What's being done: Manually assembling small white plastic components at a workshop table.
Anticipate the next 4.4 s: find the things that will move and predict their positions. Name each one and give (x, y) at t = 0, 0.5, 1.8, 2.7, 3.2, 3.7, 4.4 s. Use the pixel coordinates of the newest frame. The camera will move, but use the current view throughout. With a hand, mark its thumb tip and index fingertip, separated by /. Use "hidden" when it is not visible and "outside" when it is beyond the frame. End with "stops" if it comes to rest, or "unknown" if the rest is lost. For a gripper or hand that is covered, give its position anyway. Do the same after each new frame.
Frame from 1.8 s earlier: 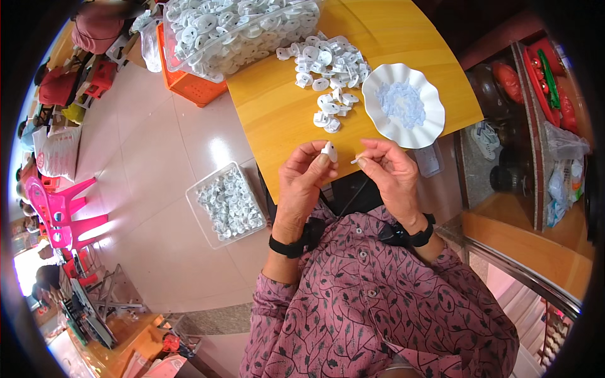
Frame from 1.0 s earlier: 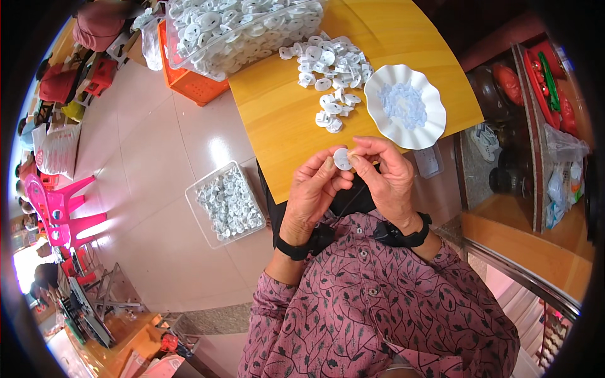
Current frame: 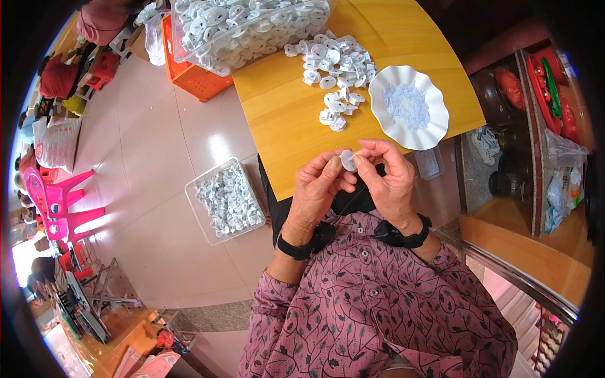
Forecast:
left hand: (334, 159)/(347, 151) (333, 160)/(348, 155) (334, 158)/(349, 161) (342, 152)/(352, 161) outside (312, 123)/(310, 121) (357, 157)/(356, 154)
right hand: (358, 159)/(362, 142) (356, 160)/(361, 146) (353, 162)/(359, 161) (362, 161)/(363, 158) (384, 161)/(386, 154) (384, 144)/(393, 125) (375, 155)/(377, 150)

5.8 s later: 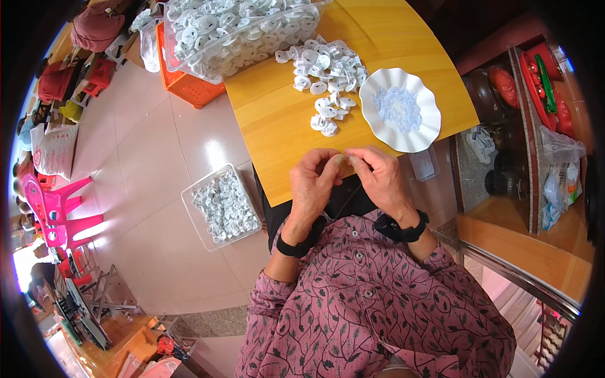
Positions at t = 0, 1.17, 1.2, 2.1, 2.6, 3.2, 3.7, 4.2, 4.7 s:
white round plastic disc: hidden hidden hidden (322, 128) (343, 152) (348, 158) (347, 159) (344, 158) (341, 157)
tiny translucent plastic pin: (344, 156) hidden hidden (355, 155) (358, 154) hidden hidden hidden hidden
left hand: (338, 157)/(338, 156) (336, 145)/(339, 151) (335, 141)/(336, 147) (333, 129)/(325, 111) (343, 166)/(336, 137) (349, 173)/(342, 143) (348, 174)/(342, 145) (348, 174)/(342, 146) (345, 170)/(340, 145)
right hand: (354, 157)/(351, 152) (352, 158)/(357, 155) (353, 158)/(358, 155) (359, 157)/(361, 155) (365, 158)/(366, 152) (356, 160)/(358, 157) stops

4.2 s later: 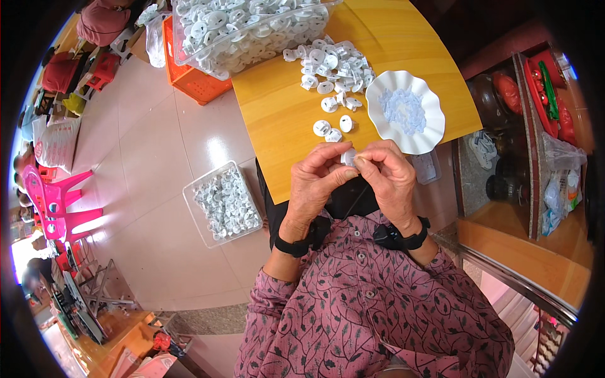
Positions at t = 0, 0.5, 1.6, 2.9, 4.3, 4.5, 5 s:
white round plastic disc: (333, 136) (333, 136) (333, 136) (333, 136) (331, 143) (329, 150) (342, 161)
left hand: (353, 173)/(348, 146) (350, 169)/(346, 144) (348, 171)/(344, 150) (264, 29)/(263, 28) (325, 143)/(328, 135) (312, 147)/(327, 135) (323, 157)/(340, 147)
right hand: (358, 161)/(362, 158) (359, 160)/(361, 155) (355, 162)/(360, 161) (364, 163)/(365, 161) (356, 180)/(355, 174) (359, 174)/(364, 171) (353, 164)/(358, 161)

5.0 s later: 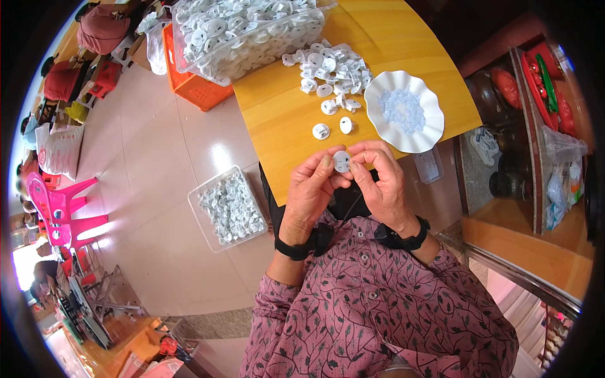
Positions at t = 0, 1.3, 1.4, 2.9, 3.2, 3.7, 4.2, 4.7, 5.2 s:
white round plastic disc: (321, 131) (321, 131) (321, 131) (322, 130) (325, 132) (327, 143) (327, 144) (337, 153) (339, 158)
tiny translucent plastic pin: hidden hidden hidden hidden hidden hidden hidden (367, 153) (354, 162)
left hand: (324, 158)/(341, 148) (330, 163)/(343, 156) (328, 162)/(343, 158) (321, 132)/(313, 122) (323, 139)/(319, 129) (322, 145)/(318, 138) (325, 150)/(321, 141) (327, 156)/(332, 141) (329, 166)/(337, 150)
right hand: (354, 164)/(359, 161) (350, 167)/(352, 165) (351, 168)/(352, 165) (387, 155)/(397, 141) (377, 146)/(391, 124) (386, 152)/(395, 137) (385, 147)/(387, 140) (368, 157)/(370, 149) (361, 162)/(360, 159)

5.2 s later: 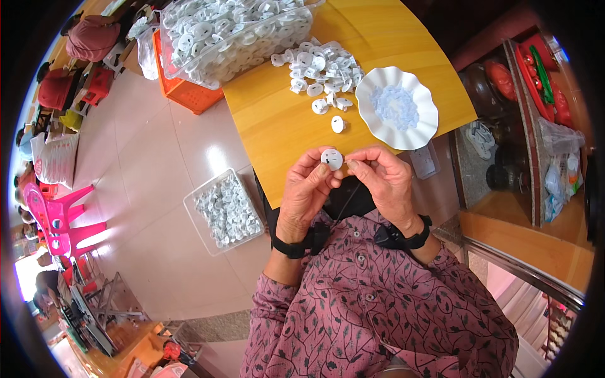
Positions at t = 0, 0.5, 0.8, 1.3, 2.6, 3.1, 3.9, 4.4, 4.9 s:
white round plastic disc: (337, 124) (337, 124) (337, 124) (337, 124) (337, 124) (337, 124) (337, 125) (338, 136) (326, 145)
tiny translucent plastic pin: hidden hidden hidden hidden hidden hidden hidden (365, 145) (353, 150)
right hand: (354, 162)/(352, 159) (349, 162)/(348, 159) (348, 163)/(348, 160) (345, 166)/(347, 165) (349, 162)/(347, 156) (362, 164)/(362, 160) (376, 143)/(380, 134) (370, 149)/(372, 146) (358, 153)/(358, 151)

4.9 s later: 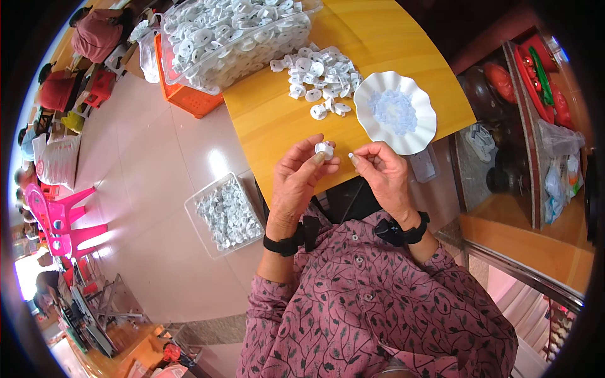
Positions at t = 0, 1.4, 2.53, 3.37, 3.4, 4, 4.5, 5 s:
white round plastic disc: (324, 150) (326, 162) (330, 167) (332, 168) (332, 168) (330, 168) stops
tiny translucent plastic pin: (351, 155) (347, 162) (341, 164) hidden hidden hidden hidden hidden
left hand: (320, 155)/(323, 138) (319, 163)/(320, 149) (320, 170)/(328, 157) (328, 173)/(332, 158) (328, 173)/(332, 158) (329, 174)/(332, 159) (321, 170)/(328, 163) (318, 169)/(328, 164)
right hand: (356, 158)/(356, 156) (351, 163)/(347, 158) (345, 165)/(344, 160) (341, 167)/(341, 165) stops

